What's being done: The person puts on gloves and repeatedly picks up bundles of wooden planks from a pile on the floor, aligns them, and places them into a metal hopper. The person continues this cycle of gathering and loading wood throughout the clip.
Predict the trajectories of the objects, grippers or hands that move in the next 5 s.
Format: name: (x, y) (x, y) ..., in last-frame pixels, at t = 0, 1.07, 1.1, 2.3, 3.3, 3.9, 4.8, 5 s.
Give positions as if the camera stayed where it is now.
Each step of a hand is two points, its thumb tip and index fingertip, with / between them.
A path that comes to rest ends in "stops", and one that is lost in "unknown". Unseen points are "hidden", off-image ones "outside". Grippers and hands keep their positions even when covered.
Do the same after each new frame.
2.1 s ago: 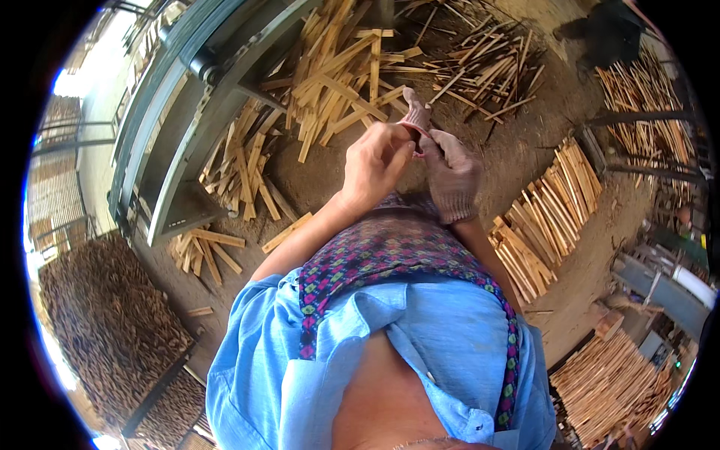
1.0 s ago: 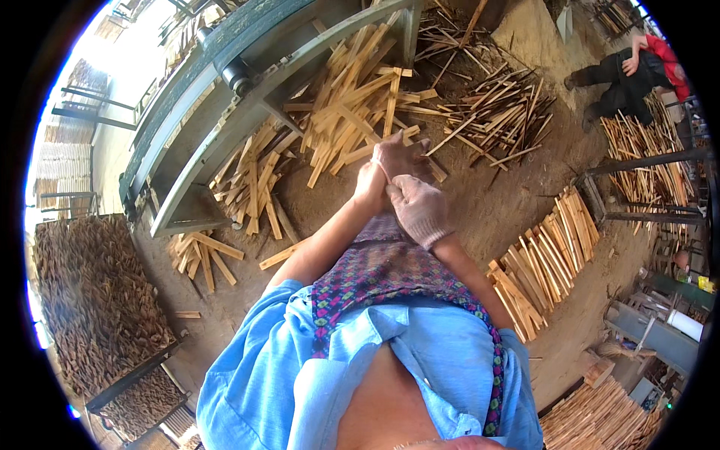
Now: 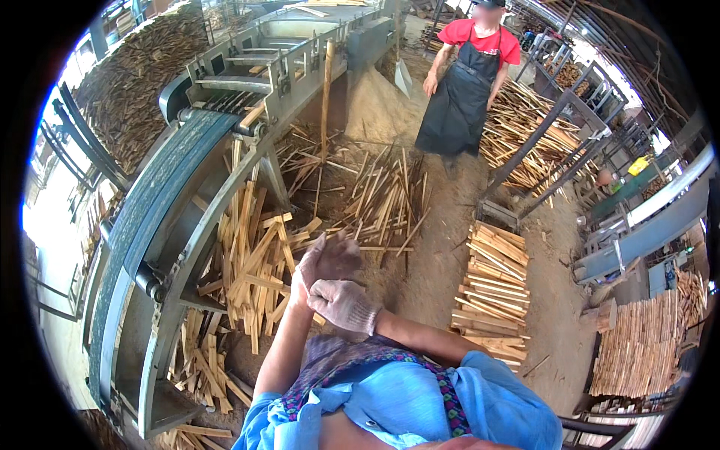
left hand: (318, 239)/(341, 236) (310, 256)/(323, 251) (303, 261)/(317, 255) (281, 281)/(292, 271) (262, 246)/(268, 245) (258, 250)/(265, 253) (258, 249)/(266, 262) (257, 250)/(266, 262)
right hand: (310, 299)/(321, 299) (315, 323)/(318, 319) (312, 327)/(315, 322) (252, 211)/(241, 203) (244, 226)/(239, 226) (240, 208)/(235, 202) (217, 243)/(209, 232) (219, 246)/(214, 238)

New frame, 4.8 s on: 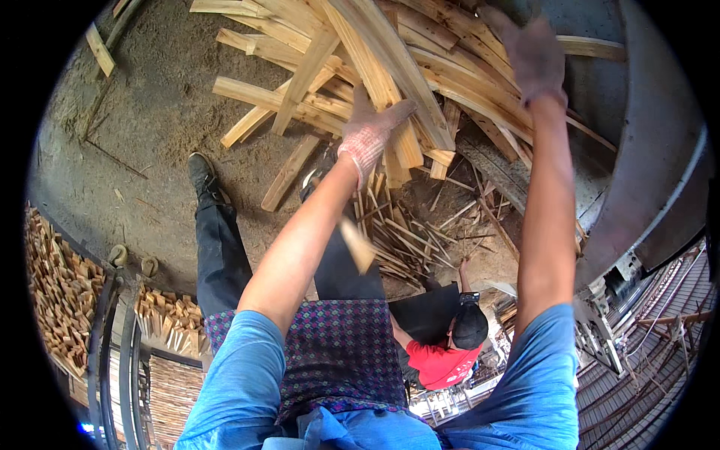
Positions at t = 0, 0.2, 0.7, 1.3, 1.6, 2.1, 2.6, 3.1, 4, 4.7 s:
bundle of wooden planks: (411, 70) (397, 66) (405, 66) (402, 72) (369, 90) (325, 126) (351, 189) (236, 225) (188, 169) (201, 179)
short wooden slat: hidden hidden hidden hidden hidden (290, 149) (342, 253) (246, 268) (176, 173) (228, 202)
left hand: (416, 104)/(376, 90) (414, 99)/(376, 87) (392, 74)/(400, 77) (382, 71)/(396, 74) (314, 87)/(355, 85) (273, 141)/(319, 131) (320, 226)/(368, 226) (226, 253)/(282, 233) (154, 179)/(193, 160) (177, 201)/(228, 189)
right hand: (493, 18)/(522, 15) (470, 4)/(487, 2) (433, 43)/(467, 43) (436, 51)/(454, 62) (397, 81)/(419, 94) (330, 134)/(370, 134) (369, 252)/(407, 222) (250, 277)/(297, 217) (174, 165)/(210, 153) (217, 212)/(241, 192)

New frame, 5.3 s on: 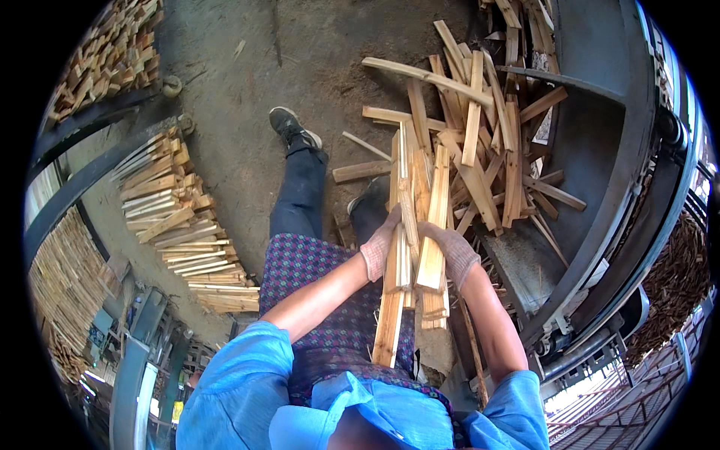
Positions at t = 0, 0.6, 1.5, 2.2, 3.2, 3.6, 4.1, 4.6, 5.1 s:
bundle of wooden planks: (416, 231) (321, 225) (149, 186) stops
short wooden slat: (408, 219) (303, 223) (147, 194) (128, 192) (153, 173) (159, 186) (161, 195) hidden hidden
thin wooden stick: hidden hidden (125, 171) (155, 138) (284, 180) (290, 194) (279, 198) (285, 205) (366, 258)
left hand: (399, 204)/(419, 214) (306, 223)/(325, 216) (137, 220)/(145, 210) (122, 185)/(132, 193) (144, 182)/(139, 164) (151, 193)/(143, 176) (154, 202)/(153, 188) (148, 189)/(148, 179) (223, 269)/(210, 247)
right hand: (423, 224)/(419, 233) (306, 226)/(326, 219) (141, 191)/(138, 170) (184, 157)/(181, 142) (312, 241)/(314, 227) (314, 256)/(317, 242) (300, 260)/(305, 247) (312, 271)/(319, 259) (355, 317)/(356, 306)

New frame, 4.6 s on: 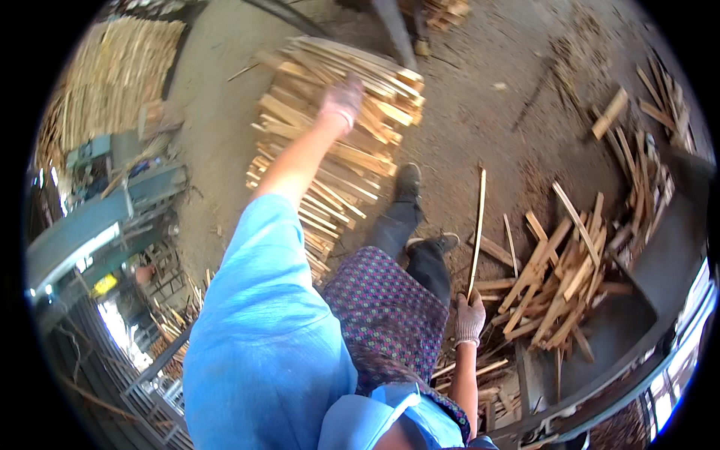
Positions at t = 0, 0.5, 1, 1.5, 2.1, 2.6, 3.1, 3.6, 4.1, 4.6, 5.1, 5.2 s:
thin wooden stick: (477, 234) (513, 310) (474, 343) (411, 324) (380, 337) (366, 329) (404, 354) (425, 391) hidden hidden hidden hidden
left hand: (356, 100)/(360, 91) (383, 237)/(378, 206) (428, 193)/(428, 183) (480, 235)/(483, 227) (487, 286)/(490, 279) (485, 277)/(487, 269) (487, 241)/(486, 230) (456, 259)/(454, 241) (439, 260)/(434, 242) (446, 257)/(439, 242) (427, 284)/(422, 270) (454, 303)/(449, 287)
right hand: (463, 295)/(468, 289) (469, 347)/(465, 339) (431, 354)/(429, 347) (390, 318)/(386, 313) (362, 317)/(361, 314) (362, 319)/(356, 311) (387, 344)/(380, 337) (432, 391)/(430, 386) (475, 434)/(484, 429) (505, 429)/(516, 422) (524, 367)/(536, 365) (538, 353)/(546, 353)

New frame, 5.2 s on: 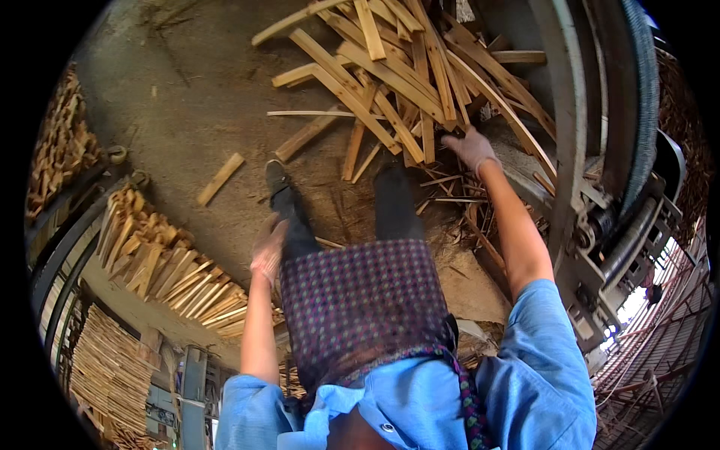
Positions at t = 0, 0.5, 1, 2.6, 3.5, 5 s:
short flat wooden board: (221, 179) (221, 179) (221, 179) (221, 179) (221, 179) (146, 159)
small bunch of wooden planks: (416, 70) (420, 83) (394, 95) (379, 108) (327, 94) (327, 94)
narrow pale wooden strip: hidden hidden hidden (447, 113) (288, 138) (243, 147)
left hand: (284, 220)/(277, 211) (410, 92)/(398, 104) (380, 101)/(385, 101) (387, 118)/(375, 122) (270, 172)/(259, 175) (253, 283)/(236, 279)
right hand: (446, 140)/(465, 126) (447, 91)/(468, 99) (390, 126)/(400, 124) (471, 132)/(472, 124) (275, 133)/(283, 125) (188, 175)/(193, 142)

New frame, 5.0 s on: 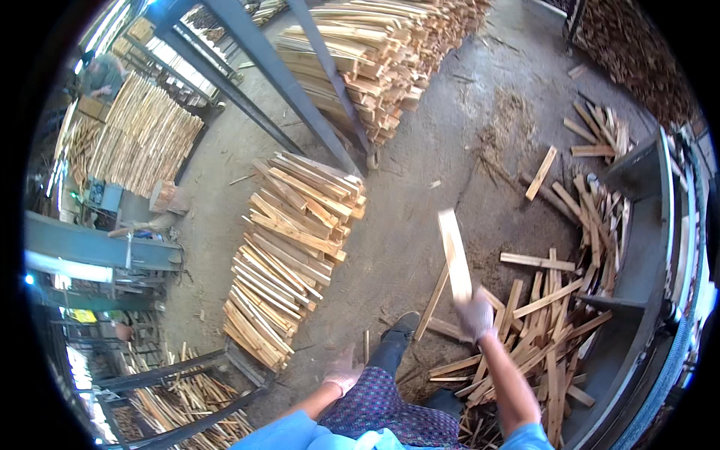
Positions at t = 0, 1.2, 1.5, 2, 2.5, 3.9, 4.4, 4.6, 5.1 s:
small bunch of wooden planks: (540, 337) (540, 337) (521, 364) (519, 370) (518, 367) (480, 327) stops
bunch of long wooden boards: hidden (543, 405) (547, 417) (546, 410) (523, 427) (526, 360) (500, 356) (485, 364) (410, 326)
slim bark-edged wooden strip: hidden hidden hidden hidden hidden hidden (478, 340) (465, 361) (420, 328)
left hand: (364, 366)/(353, 346) (460, 386)/(458, 367) (492, 375)/(483, 354) (503, 367)/(492, 363) (497, 359)/(492, 358) (494, 338)/(494, 321) (492, 348)/(486, 339) (481, 361)/(475, 352) (432, 310)/(426, 312)
right hand: (454, 299)/(472, 291) (537, 396)/(560, 389) (545, 392)/(563, 385) (546, 390)/(563, 385) (537, 384)/(545, 385) (501, 328)/(512, 332) (504, 344)/(504, 348) (492, 353)/(490, 355) (459, 340)/(472, 344)

